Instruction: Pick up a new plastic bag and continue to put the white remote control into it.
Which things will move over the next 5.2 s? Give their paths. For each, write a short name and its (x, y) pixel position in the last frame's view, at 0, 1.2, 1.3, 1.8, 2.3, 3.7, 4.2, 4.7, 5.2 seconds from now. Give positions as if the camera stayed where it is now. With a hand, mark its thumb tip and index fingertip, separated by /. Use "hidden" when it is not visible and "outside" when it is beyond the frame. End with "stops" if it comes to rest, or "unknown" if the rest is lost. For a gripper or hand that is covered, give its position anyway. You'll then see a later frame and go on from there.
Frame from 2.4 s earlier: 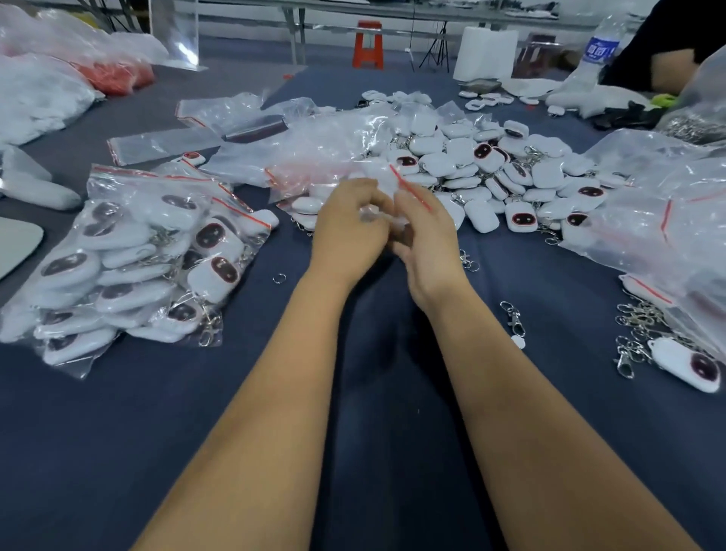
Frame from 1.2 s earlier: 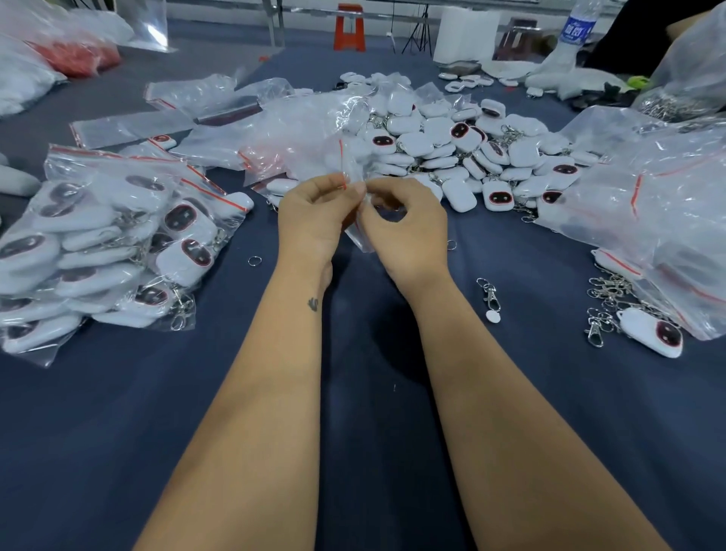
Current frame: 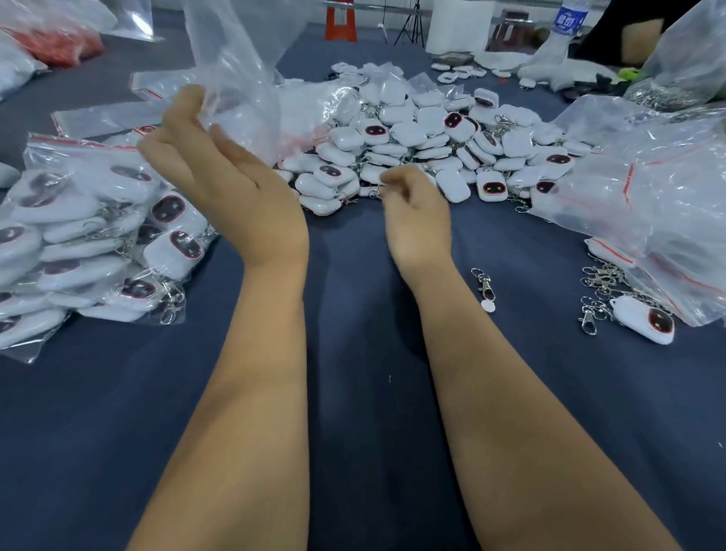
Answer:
clear zip bag with red strip: (238, 74) (345, 171) (345, 172) (250, 154) (257, 138) (282, 188) (279, 188) stops
white remote keychain 1: (321, 206) hidden hidden (314, 207) (357, 204) (363, 191) stops
left hand: (207, 138)/(200, 89) (319, 208)/(340, 185) (332, 201)/(338, 192) (274, 207)/(263, 174) (276, 192)/(261, 152) (349, 196)/(361, 200) (353, 192)/(361, 200) (357, 190)/(359, 197) (360, 188)/(365, 186)
right hand: (393, 200)/(376, 180) (348, 208)/(356, 164) (335, 223)/(333, 151) (323, 239)/(317, 198) (373, 186)/(366, 206) (355, 211)/(360, 209) (370, 191)/(363, 195) (371, 192)/(367, 196) (369, 197)/(367, 201)

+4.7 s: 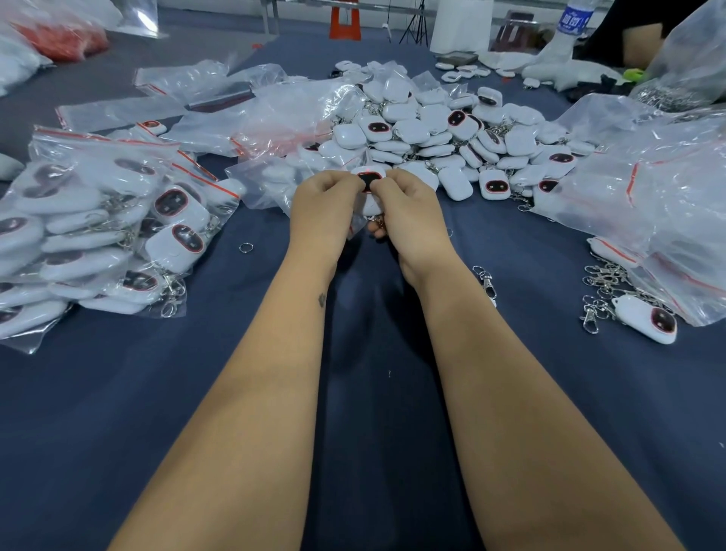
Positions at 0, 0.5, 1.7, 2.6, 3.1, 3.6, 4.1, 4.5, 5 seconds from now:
clear zip bag with red strip: (281, 182) (279, 179) (276, 174) (279, 181) (284, 138) (286, 165) (288, 217) (263, 216) (264, 215)
white remote keychain 1: (369, 185) (368, 184) (364, 179) hidden hidden hidden (307, 228) (266, 230) (267, 229)
white remote keychain 2: hidden hidden hidden hidden hidden hidden (401, 192) (426, 177) (405, 186)
left hand: (360, 185)/(361, 192) (362, 183)/(367, 181) (348, 164)/(353, 164) (363, 171)/(368, 165) (315, 154)/(319, 136) (261, 161)/(274, 148) (372, 192)/(378, 189) (335, 216)/(330, 179) (311, 204)/(308, 173)
right hand: (373, 188)/(369, 191) (371, 192)/(369, 196) (349, 194)/(358, 171) (375, 201)/(354, 194) (353, 167)/(374, 124) (333, 167)/(346, 134) (390, 180)/(394, 201) (440, 172)/(440, 178) (404, 184)/(397, 180)

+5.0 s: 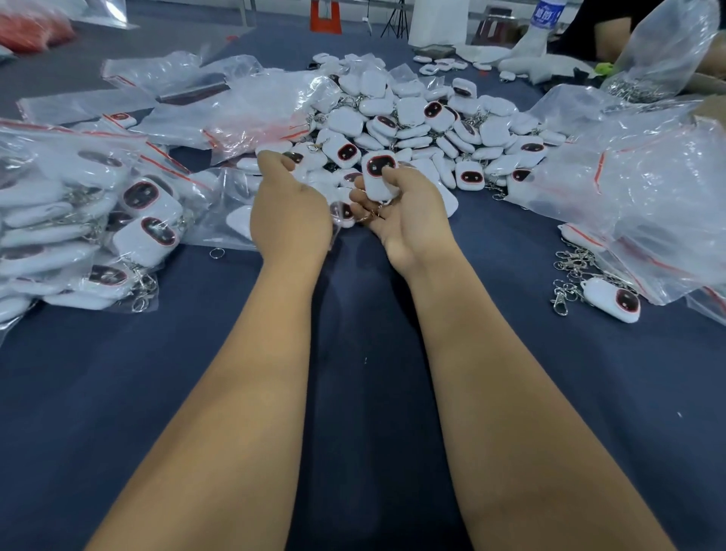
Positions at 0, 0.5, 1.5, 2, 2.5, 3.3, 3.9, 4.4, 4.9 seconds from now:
clear zip bag with red strip: (238, 208) (267, 207) (257, 210) (258, 208) (256, 209) (256, 210) (254, 209) (241, 209) (243, 210)
white remote keychain 1: (242, 222) (266, 221) (262, 221) (262, 220) (261, 220) (261, 220) (257, 221) (248, 223) (243, 227)
white remote keychain 2: (380, 176) (385, 172) (359, 182) (360, 181) (359, 184) (359, 187) (364, 173) hidden hidden
left hand: (286, 196)/(283, 165) (340, 212)/(367, 216) (347, 199)/(357, 205) (357, 186)/(359, 202) (354, 184)/(361, 201) (354, 183)/(356, 200) (324, 186)/(334, 160) (321, 161)/(335, 145) (307, 201)/(335, 177)
right hand: (379, 174)/(371, 170) (383, 176)/(385, 166) (355, 212)/(356, 184) (361, 202)/(356, 180) (362, 188)/(350, 177) (361, 190)/(349, 180) (366, 188)/(374, 169) (342, 211)/(330, 197) (393, 214)/(374, 174)

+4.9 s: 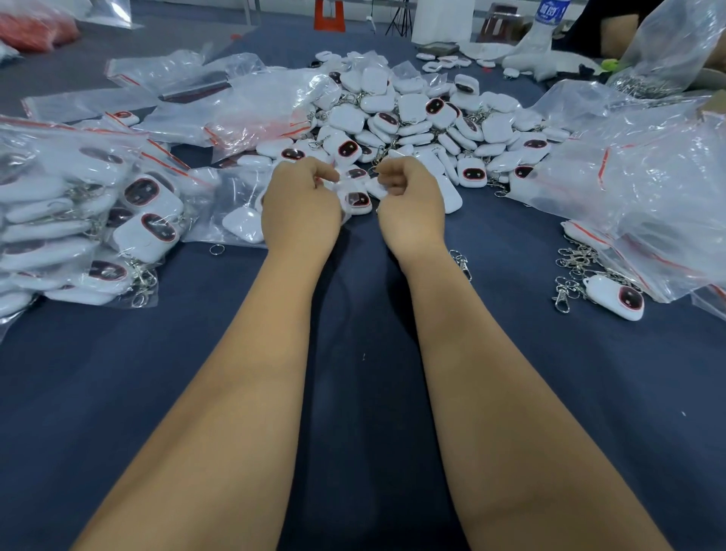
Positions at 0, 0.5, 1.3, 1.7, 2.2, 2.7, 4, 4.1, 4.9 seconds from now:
white remote keychain 3: (356, 201) (362, 193) (369, 171) (368, 165) (362, 171) (362, 172) (360, 175) (361, 176) (359, 167)
left hand: (307, 198)/(336, 173) (312, 187)/(343, 173) (344, 174)/(366, 183) (345, 202)/(369, 192) (342, 190)/(356, 192) (348, 184)/(354, 196) (356, 171)/(348, 186) (356, 171)/(346, 186) (321, 176)/(326, 144)
right hand: (394, 211)/(375, 171) (362, 192)/(355, 181) (376, 186)/(364, 163) (380, 150)/(378, 159) (364, 194)/(355, 170) (363, 191)/(353, 170) (367, 180)/(353, 162) (368, 179)/(353, 163) (367, 174)/(370, 166)

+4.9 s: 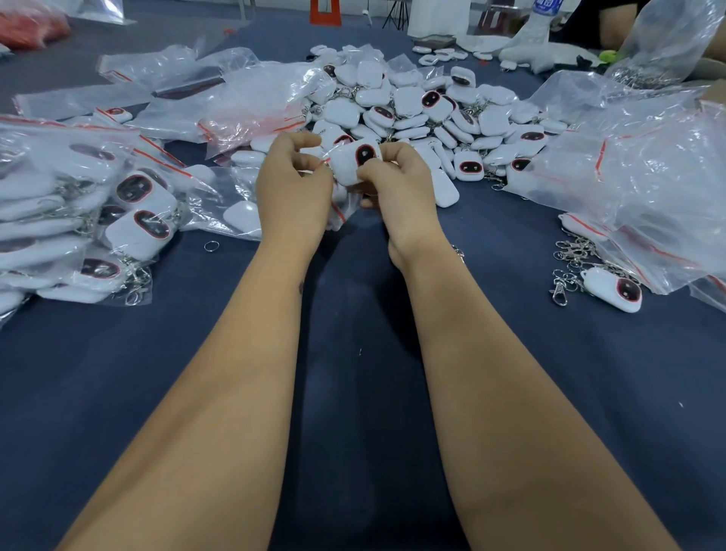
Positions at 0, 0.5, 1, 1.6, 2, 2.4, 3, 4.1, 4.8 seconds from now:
white remote keychain 3: (354, 160) (338, 175) hidden hidden hidden hidden hidden hidden hidden
white remote keychain 4: hidden hidden hidden (373, 178) (373, 159) (381, 167) (359, 175) (360, 181) (356, 182)
left hand: (315, 170)/(320, 138) (312, 153)/(320, 130) (326, 169)/(342, 153) (317, 186)/(348, 187) (334, 190)/(360, 185) (339, 177)/(350, 194) (331, 182)/(340, 202) (346, 178)/(351, 199) (343, 173)/(342, 198)
right hand: (362, 168)/(365, 160) (330, 189)/(330, 173) (354, 191)/(336, 190) (375, 198)/(366, 190) (378, 165)/(385, 141) (384, 160)/(380, 136) (362, 196)/(358, 150) (360, 185)/(354, 161) (358, 187)/(350, 161)

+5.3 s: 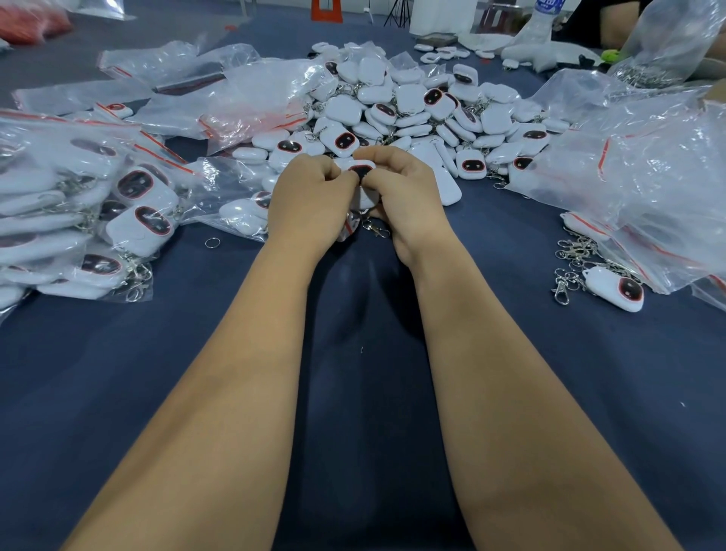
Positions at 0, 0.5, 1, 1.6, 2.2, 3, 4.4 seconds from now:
clear zip bag with red strip: (244, 197) (244, 197) (236, 197) (253, 198) (265, 206) (307, 205) (248, 208)
white remote keychain 1: (242, 215) (241, 215) (240, 216) (242, 218) (258, 223) (244, 219) (230, 223)
white remote keychain 4: (362, 180) (365, 148) (344, 156) hidden hidden hidden hidden
white remote keychain 5: hidden hidden hidden hidden (380, 181) (379, 183) (368, 165)
left hand: (354, 170)/(346, 195) (330, 173)/(346, 162) (321, 157)/(320, 122) (347, 146)/(354, 151) (343, 158)/(363, 153) (314, 131)/(320, 115) (320, 177)/(323, 146)
right hand: (364, 186)/(351, 160) (360, 166)/(372, 140) (341, 174)/(367, 162) (350, 188)/(334, 191) (389, 186)/(375, 167) (387, 190)/(384, 181) (367, 185)/(363, 166)

